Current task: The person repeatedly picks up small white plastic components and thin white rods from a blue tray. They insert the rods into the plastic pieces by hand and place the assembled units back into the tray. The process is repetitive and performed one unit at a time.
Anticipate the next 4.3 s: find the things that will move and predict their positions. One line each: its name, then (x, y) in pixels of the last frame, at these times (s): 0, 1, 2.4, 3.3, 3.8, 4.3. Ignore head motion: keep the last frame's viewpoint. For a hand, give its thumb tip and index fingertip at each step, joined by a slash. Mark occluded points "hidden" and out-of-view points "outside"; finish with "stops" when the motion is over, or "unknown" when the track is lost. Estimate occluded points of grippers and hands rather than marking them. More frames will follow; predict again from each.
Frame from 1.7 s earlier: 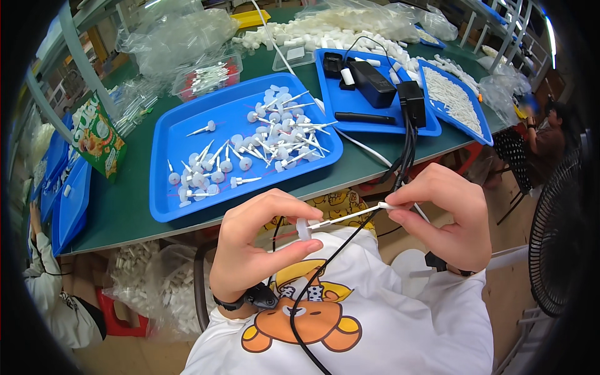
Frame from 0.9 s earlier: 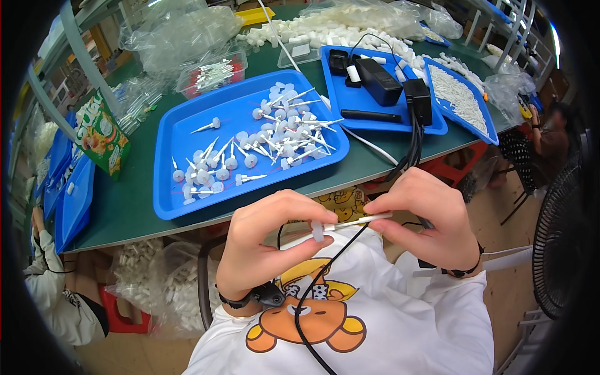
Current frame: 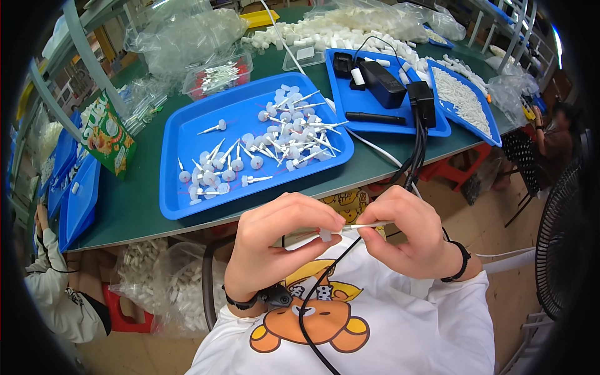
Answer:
white plastic disc with thin rod: (332, 232) (331, 232) (341, 242) (337, 232) stops
left hand: (331, 240)/(335, 224) (328, 240)/(337, 226) (344, 263)/(333, 226) (338, 251)/(329, 218) (339, 258)/(328, 219) (340, 258)/(328, 222)
right hand: (361, 230)/(367, 218) (363, 229)/(367, 216) (355, 247)/(360, 232) (359, 239)/(372, 225) (367, 242)/(374, 231) (359, 245)/(358, 234)

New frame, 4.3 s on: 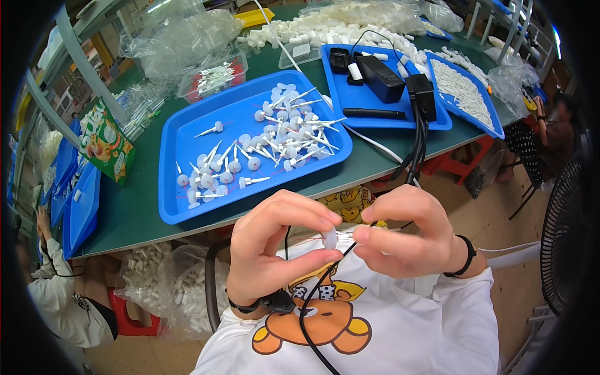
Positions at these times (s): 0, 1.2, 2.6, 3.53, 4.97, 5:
white plastic disc with thin rod: (334, 238) (328, 243) (326, 243) (323, 244) hidden hidden
right hand: (358, 246)/(355, 235) (345, 247)/(338, 249) (355, 267)/(343, 252) (342, 252)/(331, 245) (262, 99)/(261, 96) (260, 97)/(260, 93)

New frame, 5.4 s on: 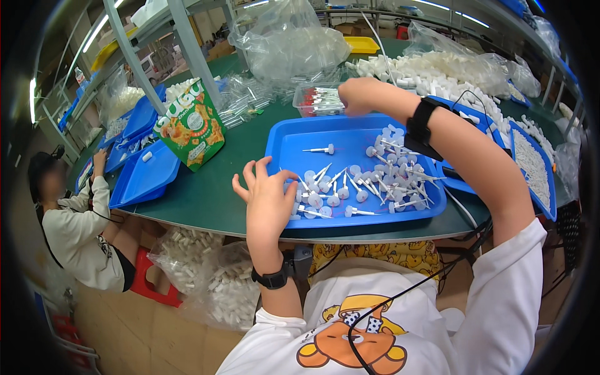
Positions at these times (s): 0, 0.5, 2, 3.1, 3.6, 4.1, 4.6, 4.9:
round white plastic cap: hidden (281, 187) (333, 203) (409, 245) (412, 249) (418, 258) (418, 265) (417, 265)
thin white rod with red wires: hidden hidden (446, 158) (446, 258) (454, 265) (452, 275) (439, 274) (439, 272)
left hand: (292, 186)/(292, 182) (293, 181)/(284, 174) (340, 212)/(337, 187) (410, 258)/(417, 232) (413, 263)/(422, 238) (420, 264)/(424, 242) (417, 281)/(430, 254) (417, 283)/(429, 255)
right hand: (354, 110)/(351, 106) (338, 99)/(333, 96) (449, 173)/(454, 167) (467, 278)/(474, 262) (471, 285)/(478, 271) (467, 287)/(477, 281) (463, 294)/(467, 274) (457, 287)/(467, 272)

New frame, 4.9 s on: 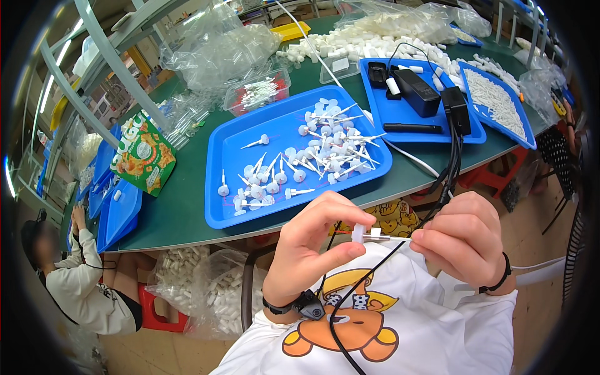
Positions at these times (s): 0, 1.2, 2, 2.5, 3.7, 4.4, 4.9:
round white plastic cap: (358, 234) (387, 221) (408, 230) (413, 231) (324, 222) (318, 213) (324, 220)
thin white rod with red wires: (387, 237) (405, 226) hidden hidden (353, 219) (351, 212) (361, 212)
thin white tapered sleeve: hidden hidden hidden hidden hidden (479, 93) (398, 201)
left hand: (365, 254)/(367, 221) (388, 237)/(387, 209) (410, 241)/(401, 223) (410, 245)/(401, 225) (332, 233)/(324, 214) (327, 218)/(319, 198) (334, 229)/(330, 209)
right hand: (418, 248)/(419, 230) (406, 233)/(405, 210) (423, 223)/(424, 221) (416, 227)/(418, 228) (484, 109)/(488, 110) (477, 96)/(477, 90) (407, 208)/(401, 196)

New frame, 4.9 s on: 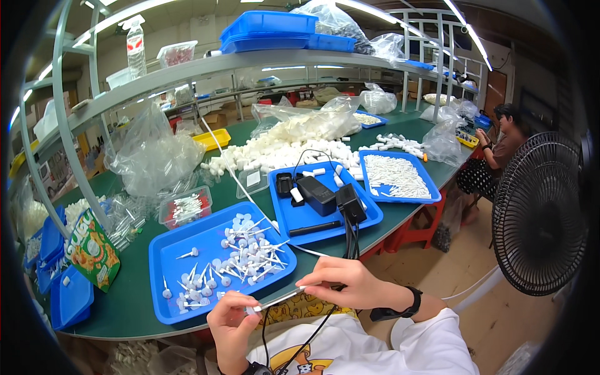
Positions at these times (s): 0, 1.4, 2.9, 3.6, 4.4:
round white plastic cap: (250, 310) (265, 309) (286, 315) (288, 317) (289, 319)
thin white rod with red wires: (277, 301) (290, 302) (297, 310) (299, 314) (300, 315)
thin white tapered sleeve: (301, 289) (311, 295) (308, 305) (309, 310) (309, 311)
left hand: (260, 316)/(253, 303) (273, 315)/(267, 301) (296, 324)/(285, 307) (298, 325)/(288, 309) (299, 327)/(290, 310)
right hand: (309, 292)/(302, 285) (317, 299)/(309, 291) (307, 309)/(304, 300) (309, 314)/(306, 306) (312, 314)/(307, 306)

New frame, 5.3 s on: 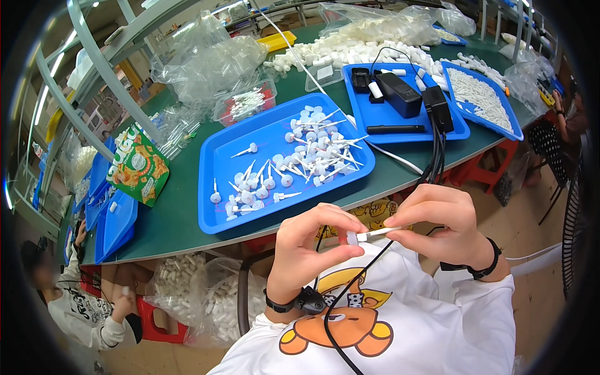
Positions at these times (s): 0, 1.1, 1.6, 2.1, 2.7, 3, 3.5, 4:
round white plastic cap: (352, 238) (358, 228) (356, 227) (354, 227) (356, 229) (362, 235) stops
thin white rod with red wires: (369, 235) (374, 224) (371, 221) (369, 221) (372, 225) (376, 231) (377, 234) (376, 237)
thin white tapered sleeve: (385, 231) (388, 222) (383, 218) (379, 218) (383, 222) (385, 232) (386, 236) (392, 240)
left hand: (363, 252)/(356, 227) (361, 247)/(354, 216) (361, 241)/(355, 214) (359, 241)/(352, 213) (363, 246)/(354, 216) (366, 250)/(362, 221) stops
right hand: (394, 233)/(391, 221) (384, 237)/(376, 210) (384, 244)/(374, 228) (381, 244)/(371, 228) (377, 236)/(395, 221) (381, 233)/(391, 223) (381, 237)/(390, 227) (380, 240)/(387, 228)

